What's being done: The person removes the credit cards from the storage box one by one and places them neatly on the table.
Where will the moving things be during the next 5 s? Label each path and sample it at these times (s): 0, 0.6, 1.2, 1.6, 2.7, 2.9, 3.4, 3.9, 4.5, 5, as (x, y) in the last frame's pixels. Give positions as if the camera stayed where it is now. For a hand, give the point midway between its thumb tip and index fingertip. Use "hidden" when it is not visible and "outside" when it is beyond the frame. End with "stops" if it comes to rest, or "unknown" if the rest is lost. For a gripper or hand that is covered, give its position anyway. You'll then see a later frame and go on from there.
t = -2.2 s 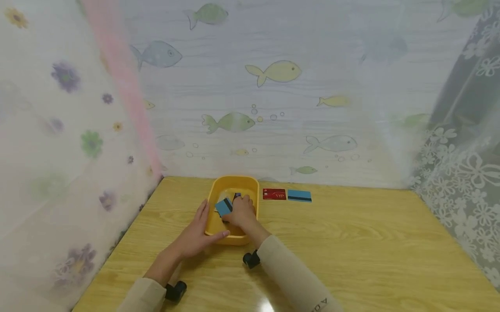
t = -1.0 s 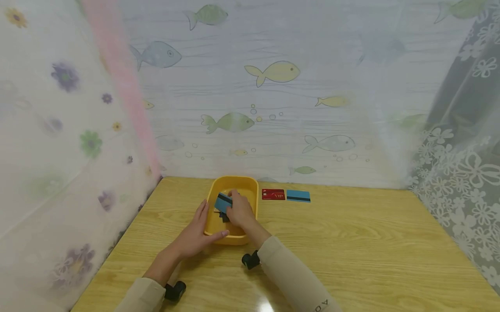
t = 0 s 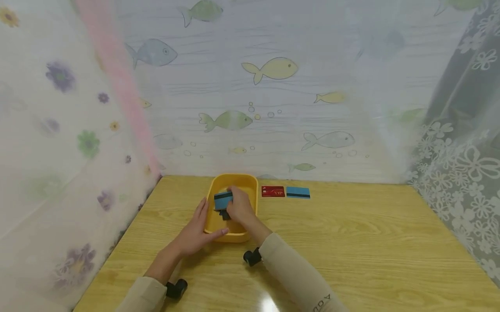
light blue card with black stripe: (224, 200) (226, 198) (240, 201) (249, 202) (285, 200) (296, 199) (316, 199) (324, 196) stops
right hand: (226, 194) (228, 192) (242, 196) (251, 196) (288, 195) (297, 194) (316, 193) (325, 191) stops

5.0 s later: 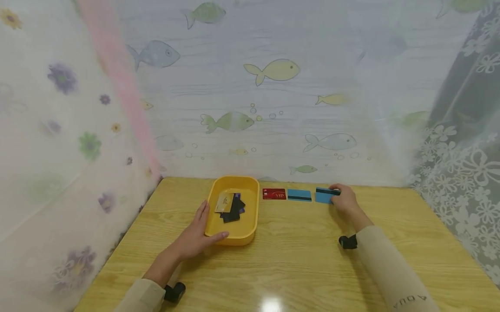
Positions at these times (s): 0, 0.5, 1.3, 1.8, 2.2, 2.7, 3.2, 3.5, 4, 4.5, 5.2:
right hand: (330, 194) (330, 194) (329, 194) (331, 195) (331, 195) (337, 196) (324, 198) (317, 198) (299, 199) (276, 200) (241, 202)

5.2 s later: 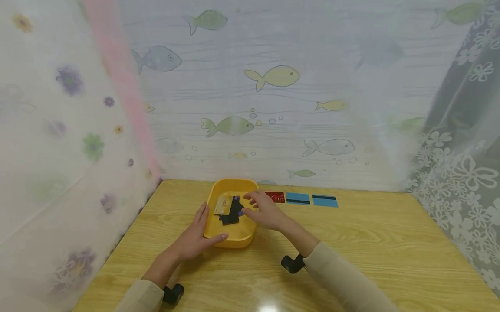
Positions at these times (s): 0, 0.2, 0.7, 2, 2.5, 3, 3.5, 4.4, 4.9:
gold card: (223, 205) (223, 205) (223, 205) (224, 205) (225, 206) (225, 203) (234, 199) (257, 196) (268, 199)
right hand: (240, 205) (231, 205) (224, 202) (224, 204) (226, 198) (226, 195) (234, 190) (260, 191) (272, 195)

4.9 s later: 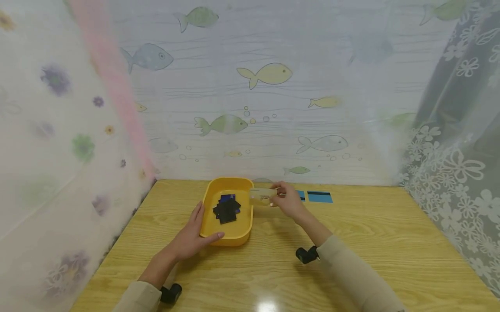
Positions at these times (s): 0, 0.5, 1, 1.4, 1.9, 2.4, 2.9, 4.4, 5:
gold card: (263, 197) (271, 201) (271, 207) (270, 208) (269, 207) (268, 208) (268, 208) hidden (268, 208)
right hand: (267, 193) (277, 197) (275, 203) (274, 204) (272, 203) (272, 204) (273, 205) (232, 209) (222, 209)

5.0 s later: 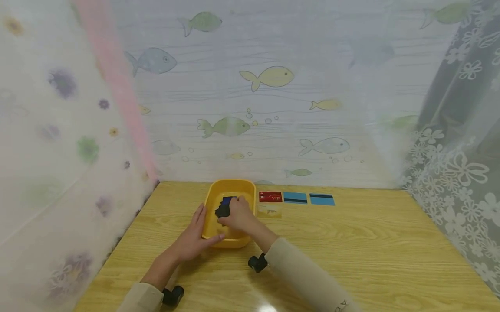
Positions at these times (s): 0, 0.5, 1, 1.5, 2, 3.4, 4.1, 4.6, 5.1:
plain black card: (226, 213) (224, 212) (221, 211) (221, 212) (221, 205) (221, 203) (244, 199) (255, 204) (271, 207)
right hand: (223, 211) (226, 215) (225, 216) (225, 211) (226, 201) (223, 198) (248, 194) (258, 199) (275, 202)

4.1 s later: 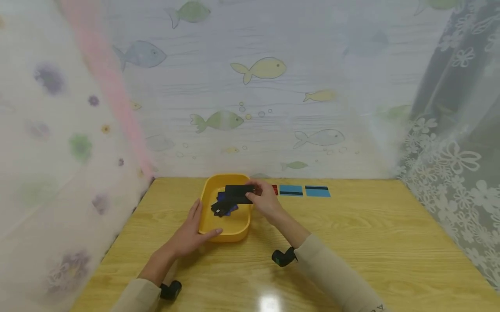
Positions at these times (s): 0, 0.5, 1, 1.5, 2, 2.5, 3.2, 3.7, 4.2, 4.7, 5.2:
plain black card: (240, 194) (251, 198) (267, 202) (283, 204) (289, 206) stops
right hand: (243, 189) (253, 193) (270, 196) (286, 199) (292, 200) (294, 201) (294, 201) (294, 201) (294, 201) (293, 200) (289, 197)

